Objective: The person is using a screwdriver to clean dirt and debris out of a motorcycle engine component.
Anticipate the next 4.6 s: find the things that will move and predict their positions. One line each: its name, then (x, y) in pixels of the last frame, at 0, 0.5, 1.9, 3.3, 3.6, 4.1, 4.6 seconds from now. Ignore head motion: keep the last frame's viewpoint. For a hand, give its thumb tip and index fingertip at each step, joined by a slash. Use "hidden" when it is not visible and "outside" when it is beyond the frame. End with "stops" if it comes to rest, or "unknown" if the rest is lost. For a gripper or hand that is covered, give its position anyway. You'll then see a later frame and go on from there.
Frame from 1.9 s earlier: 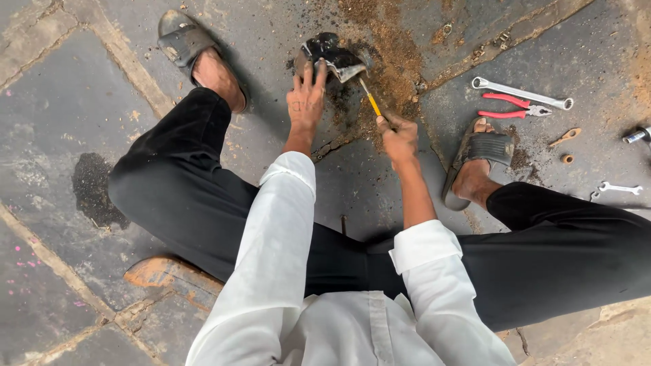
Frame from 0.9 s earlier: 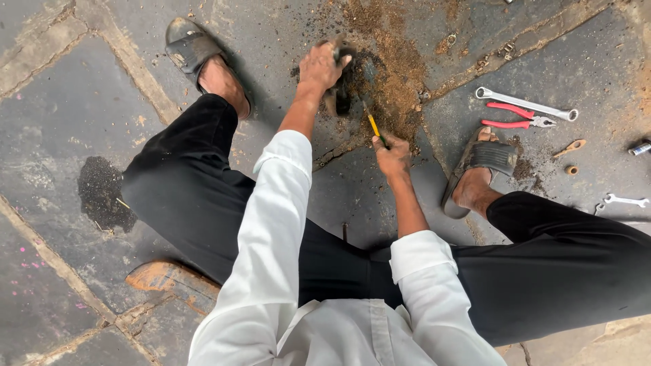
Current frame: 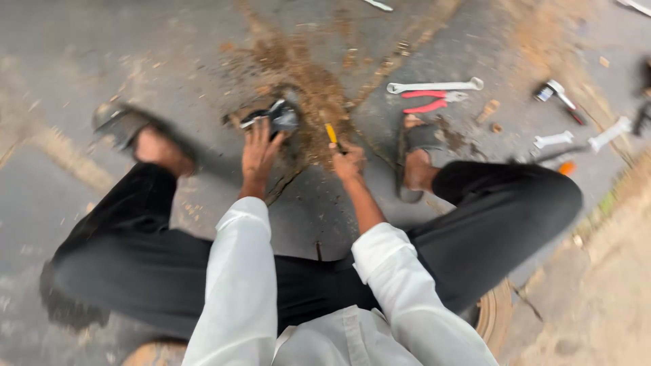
dirty metal engine cover: (273, 116) (284, 127) (255, 142) (265, 154) (274, 154) (274, 153) (283, 144)
yellow and green screwdriver: (332, 134) (345, 141) (273, 159) (274, 170) (275, 169) (279, 167) (283, 162)
left hand: (265, 149)/(281, 133) (300, 153)/(278, 125) (248, 148)/(246, 156) (259, 165)/(239, 151) (261, 156)/(244, 148) (264, 157)/(268, 156) (261, 118)/(259, 123)
right hand: (330, 145)/(337, 141) (343, 150)/(347, 146) (281, 174)/(284, 164) (288, 186)/(288, 174) (287, 185)/(289, 174) (291, 185)/(292, 174) (297, 186)/(294, 174)

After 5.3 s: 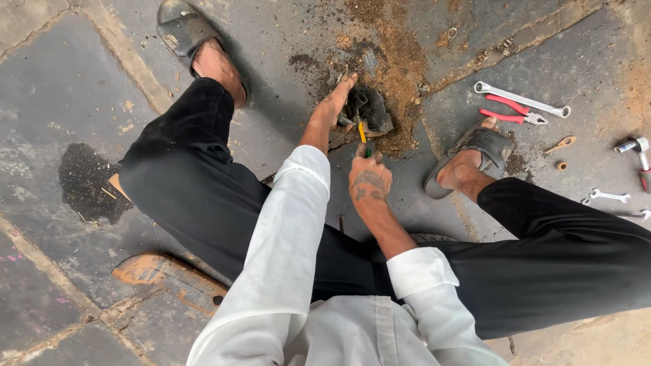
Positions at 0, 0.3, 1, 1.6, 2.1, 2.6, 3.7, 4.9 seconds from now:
dirty metal engine cover: (366, 110) (366, 110) (367, 111) (371, 104) (371, 105) (369, 93) (357, 112) (358, 107)
yellow and green screwdriver: (362, 131) (359, 127) (370, 132) (370, 125) (371, 124) (370, 117) (368, 111) (376, 113)
left hand: (354, 73)/(346, 80) (352, 75)/(344, 87) (351, 70)/(341, 77) (350, 71)/(354, 90) (350, 69)/(345, 78) (345, 69)/(344, 74) (359, 81)/(328, 91) (356, 75)/(327, 85)
right hand: (364, 165)/(367, 143) (365, 163)/(367, 140) (375, 156)/(377, 147) (374, 157)/(375, 139) (371, 151)/(374, 137) (376, 139)/(382, 131) (382, 126)/(387, 125) (387, 126)/(388, 124)

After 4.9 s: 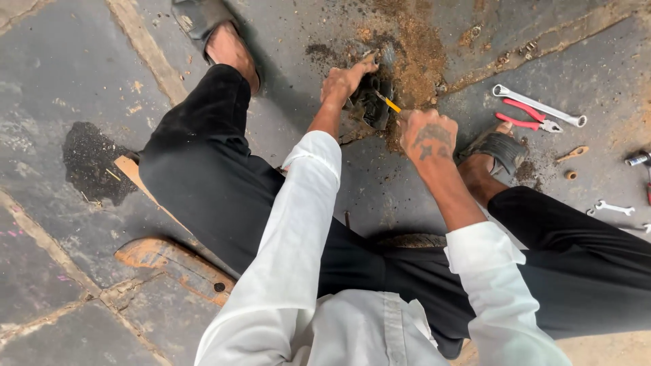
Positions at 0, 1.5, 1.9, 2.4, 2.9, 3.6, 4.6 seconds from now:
dirty metal engine cover: (371, 98) (366, 94) (378, 92) (379, 97) (378, 92) (362, 58) (421, 84)
yellow and green screwdriver: (392, 105) (391, 113) (387, 126) (386, 117) (388, 118) (445, 96) (439, 94)
left hand: (373, 64)/(341, 72) (368, 64)/(338, 76) (358, 71)/(346, 84) (351, 67)/(361, 86) (351, 65)/(354, 86) (362, 87)/(340, 49) (411, 120)/(398, 51)
right hand: (403, 119)/(403, 117) (404, 123)/(408, 116) (392, 135)/(391, 133) (388, 123)/(383, 128) (392, 125)/(387, 132) (441, 108)/(434, 108) (436, 100)/(420, 109)

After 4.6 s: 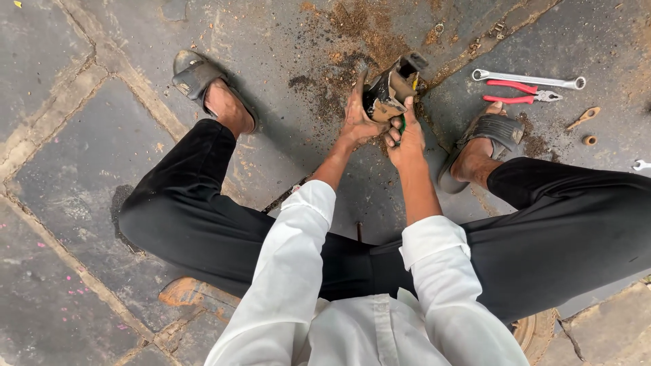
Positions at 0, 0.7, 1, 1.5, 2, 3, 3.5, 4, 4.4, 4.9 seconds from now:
dirty metal engine cover: (392, 89) (350, 94) (334, 104) (339, 96) (336, 77) (327, 81) (331, 81) (334, 81) (345, 78) (344, 71)
yellow and green screwdriver: (411, 94) (398, 101) (378, 117) (366, 126) (371, 118) (362, 116) (369, 115) (364, 107) stops
left hand: (390, 124)/(362, 66) (353, 119)/(342, 78) (331, 114)/(325, 84) (333, 113)/(331, 67) (323, 97)/(327, 61) (328, 103)/(309, 61) (333, 104)/(319, 66) (334, 105)/(321, 66) (351, 97)/(330, 64) (353, 88)/(325, 63)
right hand: (407, 100)/(398, 112) (393, 113)/(393, 127) (383, 127)/(391, 130) (374, 142)/(381, 132) (376, 138)/(383, 127) (368, 134)/(376, 124) (376, 132)/(382, 121) (370, 128)/(376, 116) (373, 131)/(377, 120) (370, 135)/(376, 122)

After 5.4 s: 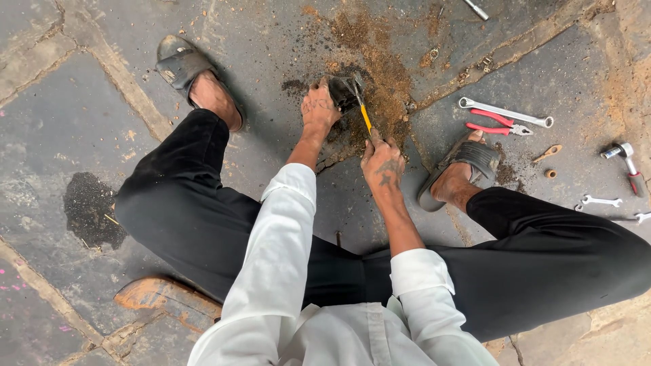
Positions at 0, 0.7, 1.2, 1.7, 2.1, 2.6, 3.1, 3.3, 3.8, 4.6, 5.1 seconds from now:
yellow and green screwdriver: (366, 118) (372, 125) (370, 120) (378, 124) (380, 130) (380, 131) (379, 130) (369, 124) (372, 129) (367, 125) (381, 129)
right hand: (370, 143)/(375, 130) (372, 150)/(377, 138) (368, 148)/(373, 134) (389, 136)/(390, 134) (389, 145)/(395, 134) (387, 150)/(392, 140) (386, 148)/(393, 138) (377, 144)/(383, 133) (378, 151)/(384, 139) (371, 144)/(376, 134) (391, 143)/(397, 135)

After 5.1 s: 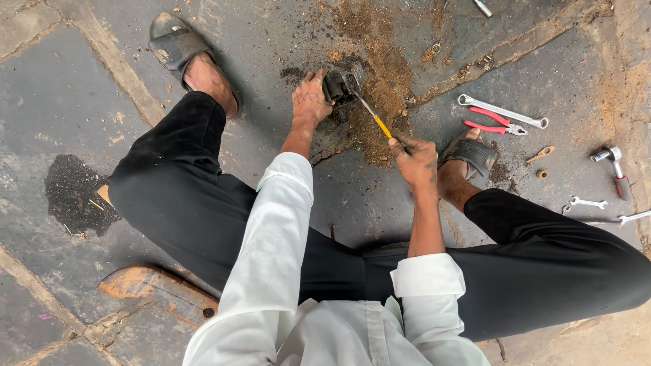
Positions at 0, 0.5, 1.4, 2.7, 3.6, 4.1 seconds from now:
dirty metal engine cover: (340, 86) (341, 89) (343, 96) (312, 68) (341, 82) (345, 84)
yellow and green screwdriver: (381, 125) (382, 121) (389, 122) (410, 106) (404, 116) (382, 112)
left hand: (332, 107)/(326, 71) (334, 111)/(326, 75) (345, 130)/(325, 97) (323, 107)/(303, 66) (341, 117)/(327, 58) (330, 118)/(339, 63)
right hand: (392, 141)/(397, 132) (384, 139)/(390, 130) (394, 138)/(397, 131) (412, 126)/(413, 121) (405, 134)/(415, 125) (386, 134)/(392, 122)

